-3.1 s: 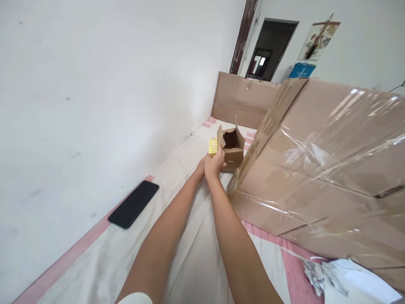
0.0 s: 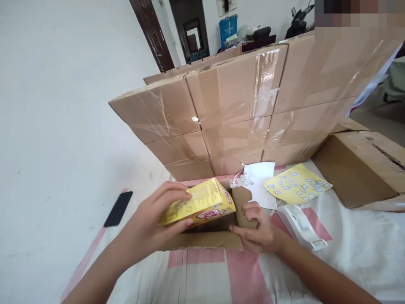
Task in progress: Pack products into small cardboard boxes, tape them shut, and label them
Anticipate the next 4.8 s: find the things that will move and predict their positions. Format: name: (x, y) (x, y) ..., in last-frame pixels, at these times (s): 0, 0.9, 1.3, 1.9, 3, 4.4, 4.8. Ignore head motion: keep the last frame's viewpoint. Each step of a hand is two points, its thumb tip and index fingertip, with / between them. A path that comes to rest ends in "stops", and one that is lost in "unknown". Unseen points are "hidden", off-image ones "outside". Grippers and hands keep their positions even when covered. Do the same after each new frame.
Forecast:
yellow product carton: (199, 204) (210, 219) (210, 219) (210, 219) (210, 219) (210, 219) hidden
right hand: (241, 229)/(231, 229) (240, 224)/(234, 229) (241, 224)/(235, 228) (247, 228)/(241, 231) (252, 219)/(256, 197) (242, 216)/(235, 202) (241, 208)/(242, 182)

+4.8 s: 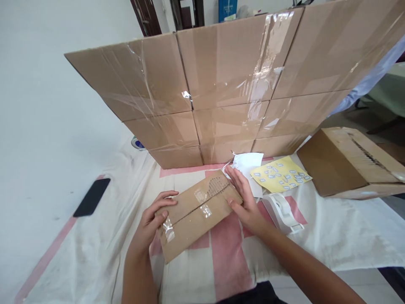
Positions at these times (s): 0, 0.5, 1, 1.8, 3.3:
small cardboard box with torn patch on flap: (197, 213) (197, 205) (198, 207) (178, 212) (178, 212)
left hand: (166, 209)/(175, 205) (207, 230)/(211, 203) (207, 229)/(213, 203) (289, 237)/(282, 201) (290, 239)/(277, 196)
right hand: (230, 196)/(233, 170) (231, 199)/(230, 174) (233, 208)/(233, 185) (294, 217)/(291, 224) (293, 236)/(316, 257)

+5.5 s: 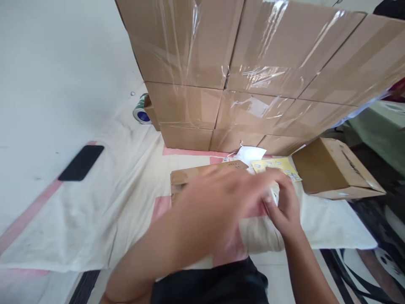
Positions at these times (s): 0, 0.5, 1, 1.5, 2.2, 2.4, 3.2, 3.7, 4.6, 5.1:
strip of clear tape: hidden (183, 172) (182, 173) (180, 173) (179, 178) (179, 177) (174, 183) stops
left hand: (252, 198)/(282, 184) (189, 177)/(194, 161) (185, 180)/(192, 159) (186, 179)/(184, 150) (179, 168)/(174, 154) (182, 173)/(173, 157) (258, 236)/(267, 233) (267, 204)/(274, 201) (263, 198)/(267, 195) (263, 198)/(267, 195)
right hand: (262, 193)/(266, 172) (223, 181)/(213, 170) (223, 181)/(215, 170) (222, 181)/(215, 171) (223, 180)/(215, 171) (222, 181)/(215, 172) (279, 164)/(274, 164) (265, 172)/(258, 174) (288, 183)/(280, 180) (281, 183)/(271, 180)

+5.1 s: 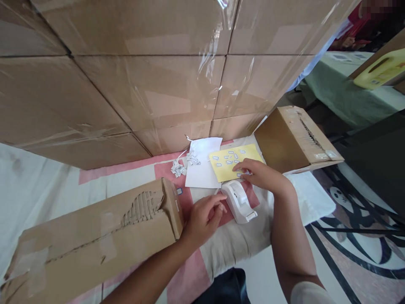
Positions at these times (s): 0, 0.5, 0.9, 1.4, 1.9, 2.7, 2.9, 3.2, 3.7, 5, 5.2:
left hand: (222, 206)/(227, 199) (222, 206)/(228, 198) (222, 206)/(227, 198) (222, 198)/(223, 196) stops
right hand: (244, 173)/(234, 171) (241, 173)/(239, 176) (243, 175)/(243, 177) (242, 177)/(234, 177) (240, 175)/(233, 175) (238, 174)/(241, 176) (238, 174)/(241, 176) (237, 173)/(242, 176) (240, 174)/(242, 176) (243, 175)/(235, 175) (242, 176)/(237, 177)

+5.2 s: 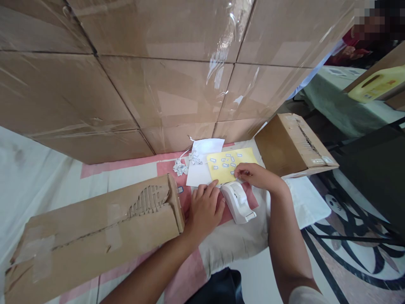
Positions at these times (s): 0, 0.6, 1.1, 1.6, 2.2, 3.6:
small cardboard box with torn patch on flap: (99, 236) (99, 236) (99, 236) (99, 236) (99, 236) (118, 220)
yellow sheet of labels: (232, 164) (232, 164) (232, 164) (233, 166) (231, 167) (240, 165)
small white label sticker: hidden hidden hidden (239, 174) (234, 172) (204, 206)
left hand: (222, 199)/(220, 195) (222, 198)/(220, 195) (222, 199)/(220, 196) (222, 199)/(220, 195) (221, 200)/(220, 196) (64, 238)/(53, 211)
right hand: (241, 177)/(237, 179) (242, 177)/(242, 180) (242, 176)/(242, 178) (240, 176)/(240, 178) (235, 171)/(238, 173) (204, 206)/(205, 209)

